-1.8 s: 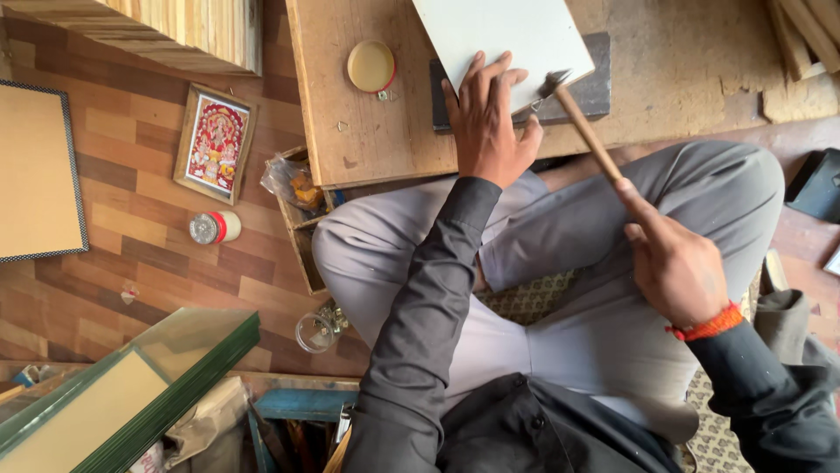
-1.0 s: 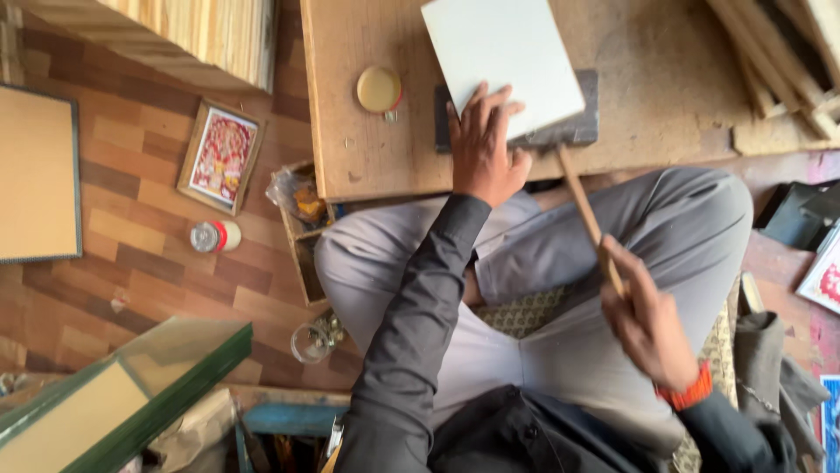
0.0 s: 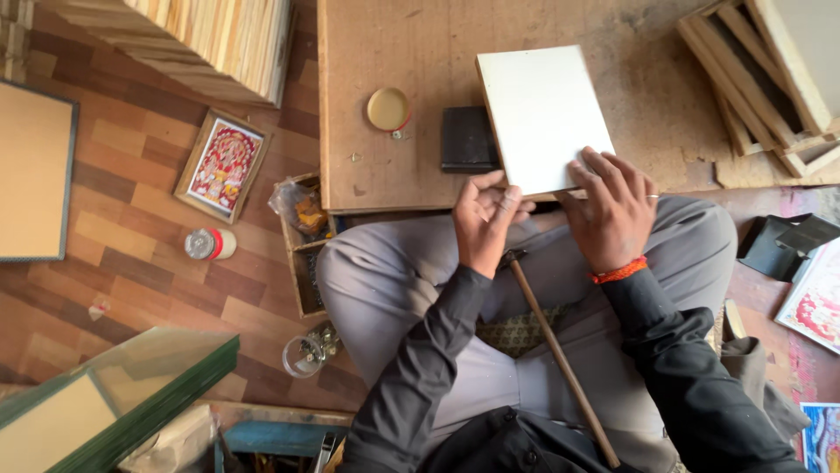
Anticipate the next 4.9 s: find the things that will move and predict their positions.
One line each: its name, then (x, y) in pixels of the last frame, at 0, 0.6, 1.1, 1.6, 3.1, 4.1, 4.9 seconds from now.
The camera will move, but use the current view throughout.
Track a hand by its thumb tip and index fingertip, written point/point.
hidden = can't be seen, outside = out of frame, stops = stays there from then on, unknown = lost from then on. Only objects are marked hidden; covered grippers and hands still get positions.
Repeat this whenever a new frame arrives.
white-backed wooden frame: (546, 121) (735, 11) hidden hidden hidden hidden hidden
small metal frame hanger: (396, 134) (396, 134) (396, 134) (396, 134) hidden (534, 213) (522, 225)
left hand: (512, 188)/(506, 173) (419, 159)/(434, 152) outside unknown
right hand: (565, 195)/(578, 165) (754, 137)/(744, 152) (643, 161)/(643, 161) (426, 150)/(420, 136) (464, 129)/(465, 122) (542, 217)/(540, 205) (538, 228)/(532, 216)

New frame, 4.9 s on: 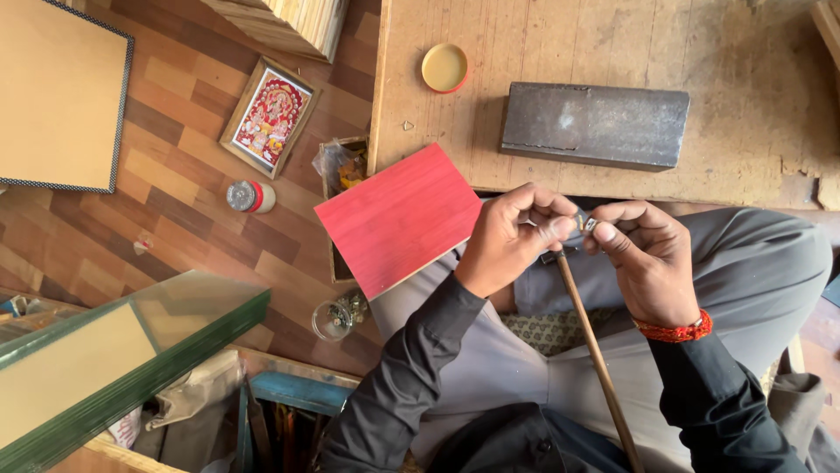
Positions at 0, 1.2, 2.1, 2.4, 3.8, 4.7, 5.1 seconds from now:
red-backed wooden frame: (399, 219) (399, 219) (399, 219) (399, 219) (413, 212) (565, 155) (570, 146)
small metal frame hanger: (588, 226) (616, 279) (613, 309) (616, 309) (602, 267) (539, 164) (548, 163)
left hand: (565, 220)/(563, 213) (586, 275)/(604, 265) (594, 306)/(598, 300) (594, 309)/(599, 297) (337, 235)/(330, 214) (537, 162)/(536, 157) (557, 147)/(556, 145)
right hand: (604, 230)/(599, 217) (613, 292)/(630, 277) (608, 313)/(633, 303) (612, 309)/(634, 309) (622, 270)/(624, 270) (571, 138)/(573, 122) (583, 122)/(583, 117)

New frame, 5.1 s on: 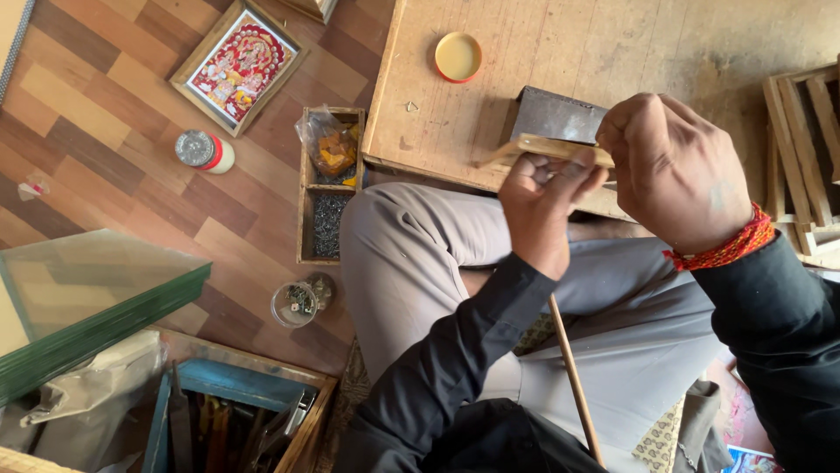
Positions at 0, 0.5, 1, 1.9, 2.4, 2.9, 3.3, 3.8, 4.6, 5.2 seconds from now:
wooden-handled hammer: (567, 357) (567, 357) (567, 357) (567, 357) (567, 357) (567, 357) (567, 357) (639, 317) (663, 243) (684, 252)
red-backed wooden frame: (571, 158) (581, 146) (605, 166) (599, 108) (596, 111) (595, 107) (613, 95) (591, 90) (582, 91) (574, 95)
small metal frame hanger: (603, 158) (605, 158) (607, 158) (602, 185) (595, 188) (592, 180) hidden hidden hidden (587, 169)
left hand: (580, 153)/(575, 151) (583, 141)/(578, 144) (360, 190)/(357, 179) (327, 232)/(322, 231) (319, 228)/(313, 226) (370, 165)/(364, 155) (599, 173)/(598, 165) (598, 163)/(592, 158) (591, 163)/(588, 158) (566, 165)/(592, 130)
right hand: (617, 132)/(625, 126) (603, 165)/(578, 116) (664, 171)/(669, 149) (612, 190)/(636, 170) (599, 187)/(629, 175) (596, 184)/(624, 170) (609, 216)/(640, 172) (621, 350)/(652, 304) (651, 302)/(668, 267) (662, 299)/(680, 278)

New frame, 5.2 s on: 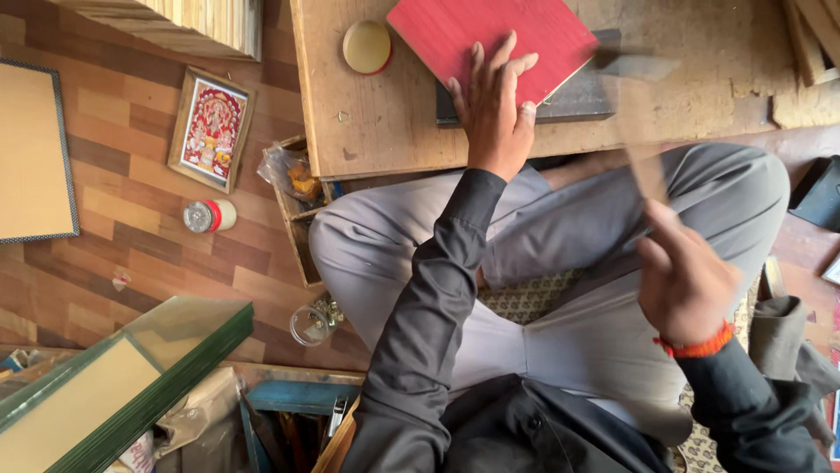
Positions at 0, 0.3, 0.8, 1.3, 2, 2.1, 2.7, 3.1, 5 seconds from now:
wooden-handled hammer: (646, 177) (676, 192) (616, 177) (639, 182) (627, 174) (628, 199) (567, 313) (512, 275) (512, 275)
small metal frame hanger: (545, 104) (547, 104) (545, 108) hidden hidden hidden (521, 107) (534, 118) hidden
left hand: (523, 107)/(533, 60) (522, 106)/(533, 59) (520, 111)/(535, 63) (542, 122)/(534, 77) (552, 103)/(537, 84) (548, 114)/(537, 82) (452, 125)/(448, 113) (476, 142)/(458, 115) (142, 27)/outside
right hand: (649, 231)/(658, 204) (660, 231)/(670, 207) (630, 249)/(634, 205) (633, 257)/(660, 211) (625, 258)/(649, 210) (623, 281)/(644, 232) (581, 360)/(578, 313) (635, 315)/(647, 274) (577, 102)/(579, 78)

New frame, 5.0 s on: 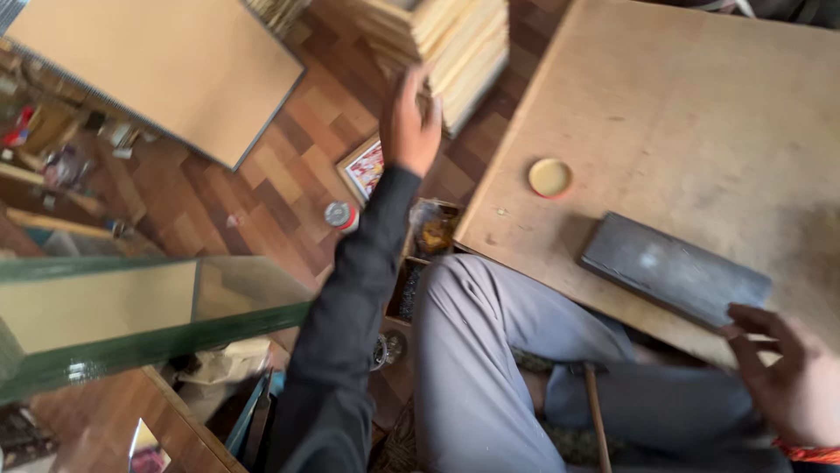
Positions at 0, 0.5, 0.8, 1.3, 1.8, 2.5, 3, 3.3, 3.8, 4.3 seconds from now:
clear plastic jar with green label: (383, 349) (383, 349) (382, 357) (381, 370) (498, 235) (557, 203) (578, 171) (623, 118) (597, 137) (597, 137)
right hand: (727, 322)/(736, 305) (523, 246)/(519, 226) (508, 285)/(507, 268) (585, 363)/(587, 343) (547, 311)/(588, 251) (567, 236)/(558, 167) (568, 200)/(600, 144) (598, 153)/(646, 101) (574, 212)/(564, 201) (606, 245)/(608, 245)

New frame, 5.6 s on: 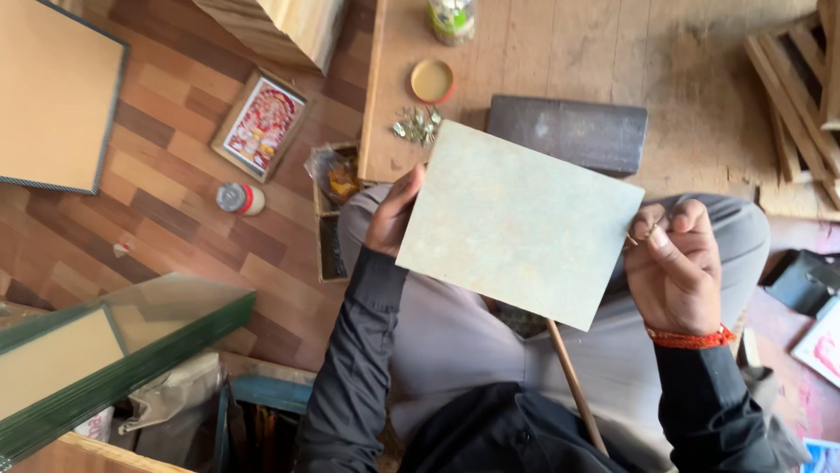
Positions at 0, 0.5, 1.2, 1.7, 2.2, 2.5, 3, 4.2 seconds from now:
pale grey-green backed wooden frame: (520, 223) (564, 227) (532, 203) (541, 169) (533, 154) (532, 151) (532, 150) (562, 118)
small brass frame hanger: (637, 238) (620, 293) (597, 200) (559, 157) (559, 153) (559, 151) (559, 148) hidden
left hand: (412, 172)/(438, 169) (466, 218)/(514, 212) (516, 209)/(524, 204) (545, 167)/(551, 165) (552, 162)/(554, 165) (556, 154)/(564, 155) (553, 152)/(560, 148) (315, 180)/(310, 175)
right hand: (657, 238)/(681, 238) (635, 304)/(647, 303) (614, 207)/(614, 203) (573, 153)/(577, 137) (557, 152)/(554, 149) (568, 141)/(576, 131) (599, 177)/(568, 147) (610, 178)/(602, 175)

